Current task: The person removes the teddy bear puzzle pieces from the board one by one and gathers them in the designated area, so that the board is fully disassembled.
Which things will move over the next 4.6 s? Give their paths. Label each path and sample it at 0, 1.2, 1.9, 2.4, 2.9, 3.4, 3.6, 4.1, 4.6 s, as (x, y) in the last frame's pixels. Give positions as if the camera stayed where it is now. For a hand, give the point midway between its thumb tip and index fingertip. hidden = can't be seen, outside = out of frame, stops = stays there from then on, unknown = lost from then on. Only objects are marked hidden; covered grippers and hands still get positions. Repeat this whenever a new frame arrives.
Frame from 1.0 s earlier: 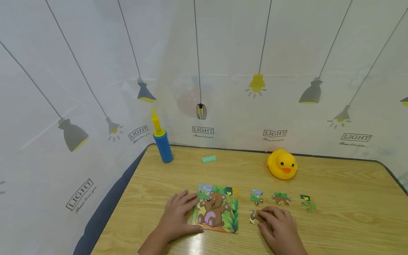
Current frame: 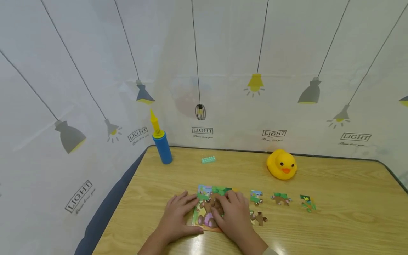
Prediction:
brown bear torso puzzle piece: hidden (215, 207) (215, 206) (215, 204) (216, 205) (216, 206) (217, 207) (220, 213) (248, 220)
right hand: (214, 200) (212, 205) (212, 204) (213, 203) (213, 202) (216, 201) (215, 201) (224, 204) (248, 216)

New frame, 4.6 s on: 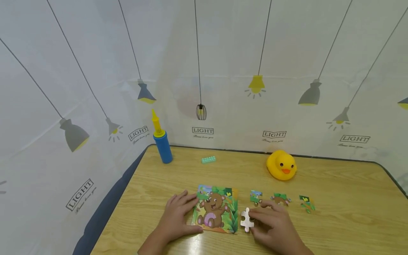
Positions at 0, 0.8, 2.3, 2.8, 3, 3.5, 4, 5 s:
brown bear torso puzzle piece: (247, 220) (282, 225) stops
right hand: (247, 216) (280, 221) (281, 215) (260, 207) (246, 208) (229, 208) stops

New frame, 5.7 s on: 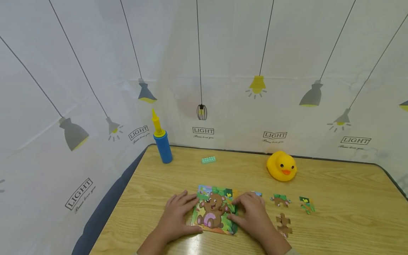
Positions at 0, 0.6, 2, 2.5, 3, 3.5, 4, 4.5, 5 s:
puzzle piece with bear paw and green leaves: (228, 208) (228, 206) (268, 219) (292, 222) (314, 229) stops
right hand: (229, 206) (228, 206) (270, 215) (293, 219) (312, 226) (312, 225) (311, 223) (309, 221) (277, 214)

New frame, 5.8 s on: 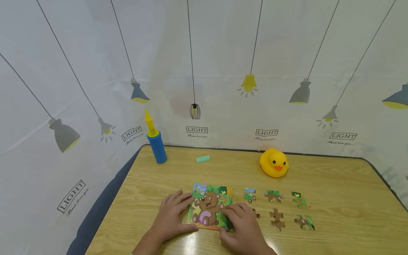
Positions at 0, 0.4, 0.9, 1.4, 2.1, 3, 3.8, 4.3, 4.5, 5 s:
yellowish corner puzzle piece with bear foot: (194, 217) (194, 217) (194, 217) (194, 217) (195, 217) (195, 216) (196, 216) (219, 226) (230, 230) (249, 243)
right hand: (219, 216) (203, 212) (197, 209) (196, 209) (196, 209) (196, 210) (198, 214) (218, 228) (228, 233) (248, 244)

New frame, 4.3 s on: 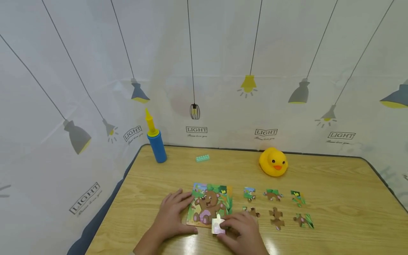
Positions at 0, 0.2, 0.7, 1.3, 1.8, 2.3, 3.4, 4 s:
yellowish corner puzzle piece with bear foot: (219, 225) (230, 229) (249, 242) (252, 247) (253, 246) (252, 245) hidden hidden
right hand: (218, 227) (228, 231) (248, 243) (252, 245) (251, 247) (246, 243) (217, 220) (208, 214)

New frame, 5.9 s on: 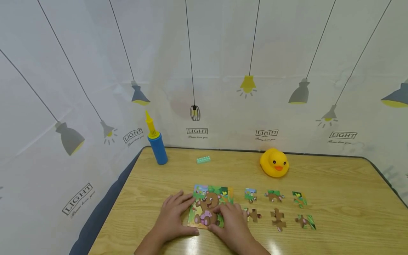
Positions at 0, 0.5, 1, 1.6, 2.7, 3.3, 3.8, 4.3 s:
puzzle piece with purple belly and brown leg: (208, 220) (208, 221) (210, 223) (232, 233) (280, 248) (282, 249) (285, 249) (285, 249)
right hand: (210, 216) (208, 216) (212, 218) (234, 228) (291, 241) (290, 244) (273, 236) (235, 227)

